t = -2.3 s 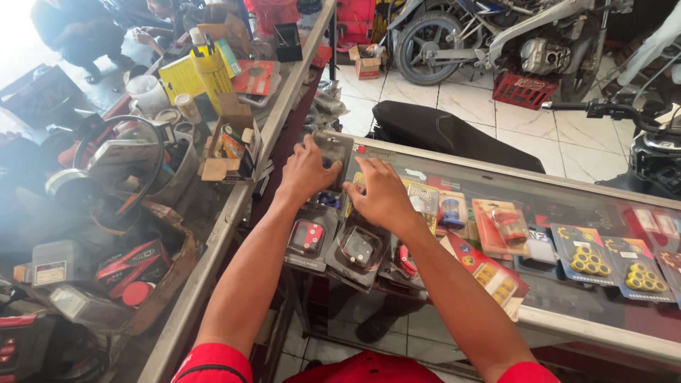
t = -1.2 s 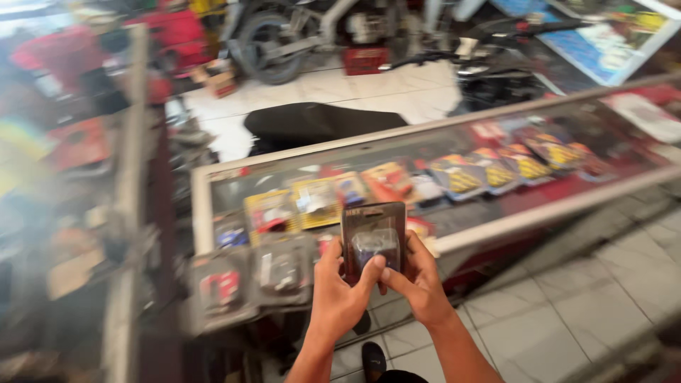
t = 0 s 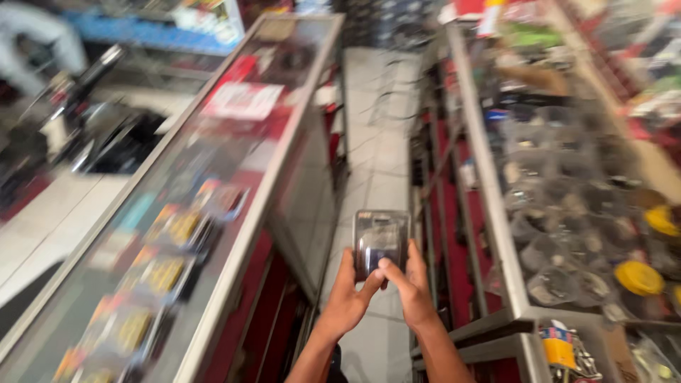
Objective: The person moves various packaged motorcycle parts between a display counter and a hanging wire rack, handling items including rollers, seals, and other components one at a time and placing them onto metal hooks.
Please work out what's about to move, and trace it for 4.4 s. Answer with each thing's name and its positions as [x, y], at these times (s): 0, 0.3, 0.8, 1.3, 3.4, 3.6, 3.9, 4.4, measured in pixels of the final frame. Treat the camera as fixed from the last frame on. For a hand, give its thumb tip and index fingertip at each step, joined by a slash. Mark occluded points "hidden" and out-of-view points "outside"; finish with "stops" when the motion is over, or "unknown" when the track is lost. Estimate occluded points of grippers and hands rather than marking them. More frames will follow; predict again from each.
grey blister pack with blue angular hook: [381, 247] [406, 206] [407, 149] [422, 110] hidden outside outside outside
left hand: [384, 271]/[375, 262] [409, 244]/[399, 212] [400, 189]/[394, 115] [417, 138]/[423, 84] unknown
right hand: [384, 261]/[385, 240] [407, 219]/[412, 202] [406, 163]/[413, 153] [418, 123]/[427, 116] unknown

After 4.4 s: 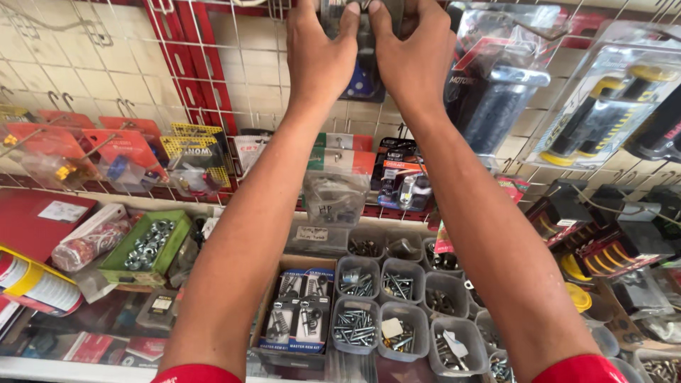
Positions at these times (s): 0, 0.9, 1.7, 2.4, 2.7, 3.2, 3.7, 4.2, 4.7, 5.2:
grey blister pack with blue angular hook: [362, 51] [359, 52] [379, 103] [379, 103] hidden hidden hidden hidden hidden hidden
left hand: [352, 9]/outside [351, 41]/[316, 35] [338, 229]/[321, 196] outside outside outside unknown
right hand: [377, 6]/[396, 15] [390, 46]/[402, 24] [355, 234]/[350, 192] outside outside outside outside unknown

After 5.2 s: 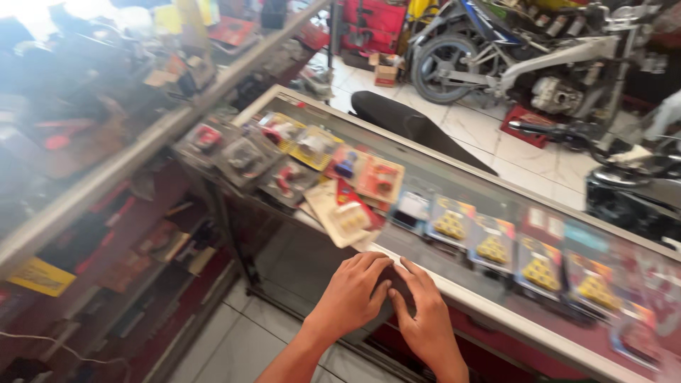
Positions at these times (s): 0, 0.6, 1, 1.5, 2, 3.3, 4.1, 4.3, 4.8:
dark MSX blister pack with blue round hook: hidden [249, 125] [249, 125] [249, 125] [249, 126] [238, 50] [315, 162] [374, 236] outside
left hand: [387, 285]/[390, 263] [294, 208]/[296, 184] [265, 121]/[266, 102] [245, 108]/[240, 96] [247, 120]/[249, 120] [239, 64]/[243, 43] [293, 179]/[321, 136] [354, 246]/[377, 214] outside
right hand: [392, 293]/[397, 265] [302, 219]/[303, 188] [281, 156]/[281, 127] [250, 100]/[254, 85] [246, 126]/[250, 120] [231, 79]/[244, 14] [307, 169]/[342, 134] [399, 235]/[411, 223] outside

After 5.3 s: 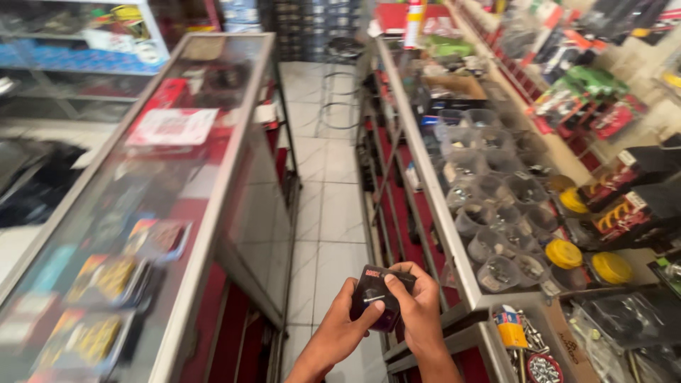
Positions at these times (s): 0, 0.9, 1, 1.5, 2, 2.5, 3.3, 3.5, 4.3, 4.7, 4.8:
dark MSX blister pack with blue round hook: [381, 298] [352, 168] [354, 161] [403, 95] [462, 61] [506, 2] outside outside outside stops
left hand: [380, 303]/[371, 297] [347, 155]/[353, 158] [350, 147]/[356, 151] [400, 82]/[406, 86] [467, 42]/[466, 45] outside outside outside outside outside outside
right hand: [388, 275]/[387, 273] [355, 149]/[355, 153] [357, 141]/[357, 146] [411, 82]/[410, 85] [471, 52]/[471, 55] outside outside outside outside outside outside

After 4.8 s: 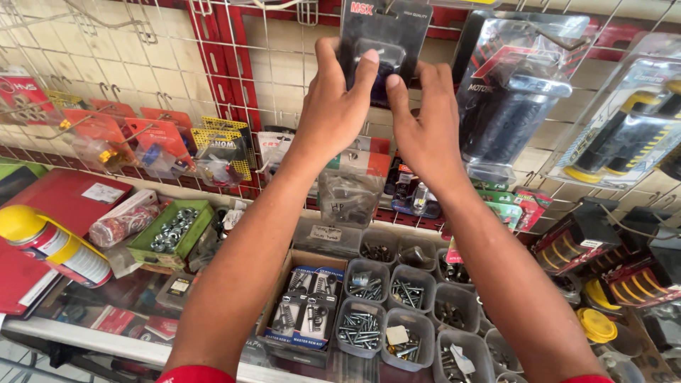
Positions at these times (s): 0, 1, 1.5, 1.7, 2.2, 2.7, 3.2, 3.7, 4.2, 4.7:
dark MSX blister pack with blue round hook: [378, 55] [384, 55] [376, 75] [376, 75] [376, 75] [376, 75] hidden hidden hidden hidden
left hand: [372, 55]/[350, 48] [372, 65]/[350, 56] [370, 91]/[334, 64] [361, 147]/[330, 111] [324, 280]/[303, 252] outside outside unknown
right hand: [392, 81]/[405, 63] [388, 94]/[422, 43] [390, 124]/[444, 63] [388, 171]/[411, 117] [350, 304]/[326, 251] outside outside unknown

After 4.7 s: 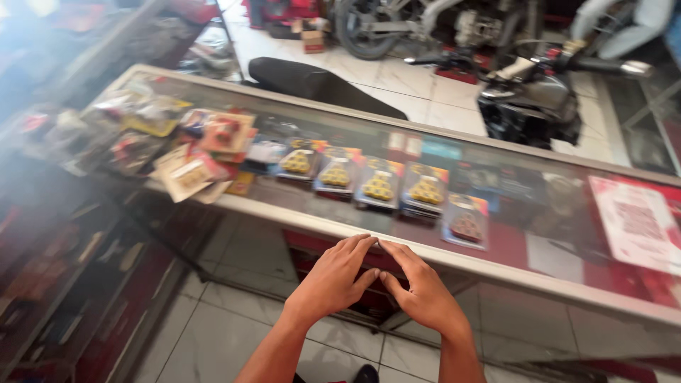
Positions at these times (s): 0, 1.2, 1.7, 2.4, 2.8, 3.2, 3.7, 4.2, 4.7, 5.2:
yellow checkered blister pack with red part: [122, 103] [122, 103] [122, 103] [126, 102] [86, 51] [51, 49] [41, 107] [111, 163] [263, 271] outside
left hand: [375, 272]/[372, 238] [87, 172]/[81, 146] [98, 92]/[82, 71] [124, 101]/[107, 75] [90, 62]/[69, 31] [32, 43]/[47, 35] [18, 80]/[26, 80] [98, 135]/[105, 131] [269, 244]/[275, 238] outside
right hand: [381, 276]/[381, 241] [99, 181]/[100, 151] [87, 129]/[93, 105] [87, 95]/[106, 75] [56, 65]/[102, 43] [41, 69]/[73, 47] [37, 132]/[71, 101] [94, 180]/[140, 155] [238, 281]/[297, 271] outside

